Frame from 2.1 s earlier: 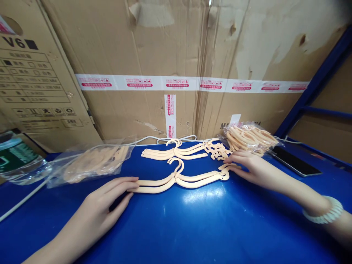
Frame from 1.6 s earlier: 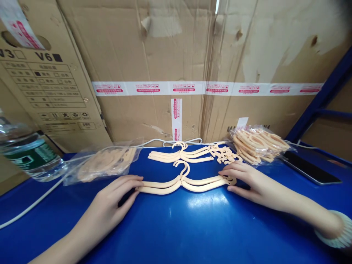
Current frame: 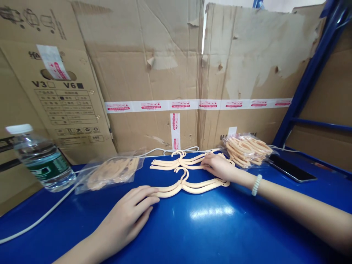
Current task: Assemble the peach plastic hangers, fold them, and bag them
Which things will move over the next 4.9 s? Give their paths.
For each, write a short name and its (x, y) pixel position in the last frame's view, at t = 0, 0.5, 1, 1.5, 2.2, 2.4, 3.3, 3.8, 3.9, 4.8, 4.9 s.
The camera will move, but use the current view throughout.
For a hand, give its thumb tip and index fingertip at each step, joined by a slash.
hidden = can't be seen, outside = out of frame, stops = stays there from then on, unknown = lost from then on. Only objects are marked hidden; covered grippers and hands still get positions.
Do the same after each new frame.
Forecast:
peach plastic hanger: (181, 163) (186, 156) (182, 180) (180, 178) (180, 177) (179, 177) (180, 180) (182, 183) (183, 184) (183, 185) (182, 191)
small peach plastic clip: hidden hidden hidden (224, 161) (230, 158) (216, 157) (226, 170) (223, 172) (223, 172) (231, 162) (231, 165)
left hand: (150, 205)/(162, 201) (149, 194)/(151, 174) (155, 196)/(157, 206) (155, 196)/(154, 206) (152, 194)/(154, 203) (152, 194)/(153, 202) (152, 197)/(154, 200) (152, 198)/(157, 197) (152, 199)/(158, 197) (148, 201)/(152, 200) (148, 201)/(153, 202)
right hand: (204, 166)/(202, 169) (218, 167)/(216, 169) (222, 168)/(221, 170) (226, 165)/(220, 167) (234, 150)/(232, 149) (227, 162)/(224, 154) (221, 180)/(223, 183) (220, 183)/(224, 185) (220, 185)/(225, 185) (228, 163)/(226, 164) (229, 168)/(228, 168)

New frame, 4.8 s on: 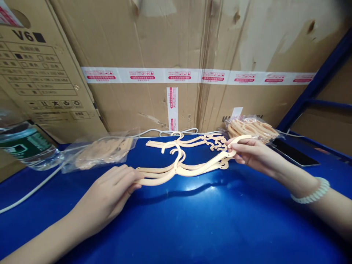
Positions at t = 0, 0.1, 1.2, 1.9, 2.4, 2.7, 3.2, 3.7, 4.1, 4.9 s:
small peach plastic clip: (234, 144) (233, 148) (227, 169) (225, 167) (225, 164) (225, 164) (227, 162) stops
left hand: (138, 183)/(143, 182) (138, 183)/(144, 183) (138, 182)/(143, 183) (140, 179)/(143, 179) (139, 179)/(144, 178) (138, 180)/(144, 177) (139, 180)/(146, 177) (140, 181)/(146, 178) (140, 181)/(146, 178) (142, 185)/(149, 173)
right hand: (230, 146)/(227, 147) (231, 151)/(229, 151) (224, 165)/(222, 165) (220, 169)/(213, 164) (219, 166)/(214, 164) (219, 165)/(215, 164) (234, 142)/(227, 145) (229, 147)/(226, 150) stops

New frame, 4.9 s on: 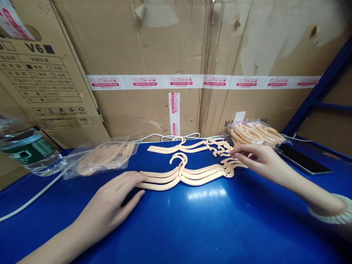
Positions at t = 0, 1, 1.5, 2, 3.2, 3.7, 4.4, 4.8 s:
peach plastic hanger: (180, 148) (180, 148) (180, 148) (180, 148) (196, 135) (180, 173) (176, 172) (173, 173)
small peach plastic clip: hidden hidden hidden hidden hidden hidden (214, 147) (222, 150)
left hand: (143, 194)/(150, 180) (150, 211)/(157, 177) (149, 207)/(163, 187) (148, 209)/(163, 191) (142, 191)/(151, 168) (150, 193)/(162, 185) (151, 194)/(161, 186) (150, 192)/(159, 184)
right hand: (234, 153)/(230, 157) (229, 163)/(226, 164) (233, 151)/(255, 163) (224, 156)/(225, 160) (221, 156)/(224, 158) (216, 176)/(219, 179) (213, 154)/(210, 157) (233, 133)/(228, 137)

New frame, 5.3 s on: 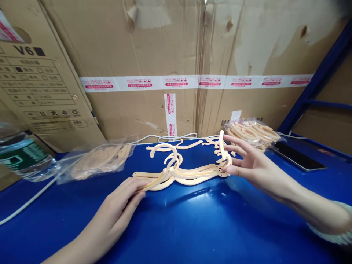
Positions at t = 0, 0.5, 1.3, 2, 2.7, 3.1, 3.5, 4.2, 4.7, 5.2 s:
peach plastic hanger: (168, 173) (169, 176) (170, 187) (164, 163) (173, 186) (174, 184) (175, 183) (176, 179) (178, 176) (177, 176)
small peach plastic clip: (223, 152) (230, 159) (226, 164) (228, 162) (230, 176) (230, 177) (228, 180) hidden hidden (232, 173)
left hand: (145, 193)/(154, 185) (143, 199)/(150, 188) (141, 201)/(152, 190) (140, 195)/(146, 181) (137, 196)/(148, 193) (136, 195)/(143, 191) (142, 199)/(146, 193) (146, 207)/(150, 188) (148, 211)/(153, 186) (146, 211)/(155, 184)
right hand: (224, 169)/(222, 139) (222, 173)/(224, 172) (218, 179)/(224, 181) (229, 155)/(223, 158) (231, 173)/(233, 173) (232, 173)/(235, 174) (222, 175)/(219, 170) (218, 178)/(209, 165) (216, 174)/(207, 162) (238, 148)/(230, 148)

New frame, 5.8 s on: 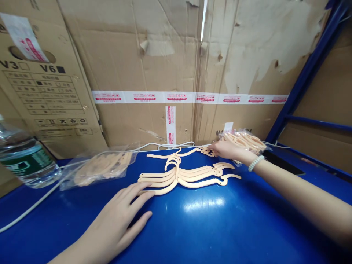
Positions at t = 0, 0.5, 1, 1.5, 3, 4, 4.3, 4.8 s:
peach plastic hanger: (176, 154) (176, 154) (176, 154) (176, 154) (177, 152) (176, 173) stops
small peach plastic clip: hidden hidden hidden hidden (201, 149) (213, 156) (221, 158) (219, 161)
left hand: (150, 211)/(157, 194) (150, 211)/(157, 193) (151, 210)/(155, 190) (146, 210)/(154, 186) (166, 158)/(166, 153) (156, 192)/(165, 186) stops
right hand: (217, 151)/(210, 154) (222, 179)/(213, 163) (217, 176)/(209, 166) (216, 170)/(210, 168) (198, 151)/(198, 147) (216, 166)/(219, 164) (216, 171)/(217, 168) (215, 173)/(215, 176)

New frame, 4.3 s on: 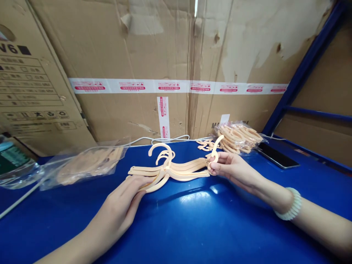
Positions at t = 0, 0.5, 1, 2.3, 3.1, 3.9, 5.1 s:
peach plastic hanger: (166, 169) (167, 170) (167, 176) (170, 183) (170, 176) stops
small peach plastic clip: (215, 152) (213, 155) (213, 157) (222, 175) (218, 168) (216, 169) (230, 171)
right hand: (209, 165)/(211, 163) (209, 168)/(209, 171) (207, 171)/(209, 173) (223, 173)/(226, 173) (223, 162)/(224, 163) (215, 173)/(214, 174) (195, 185)/(192, 160)

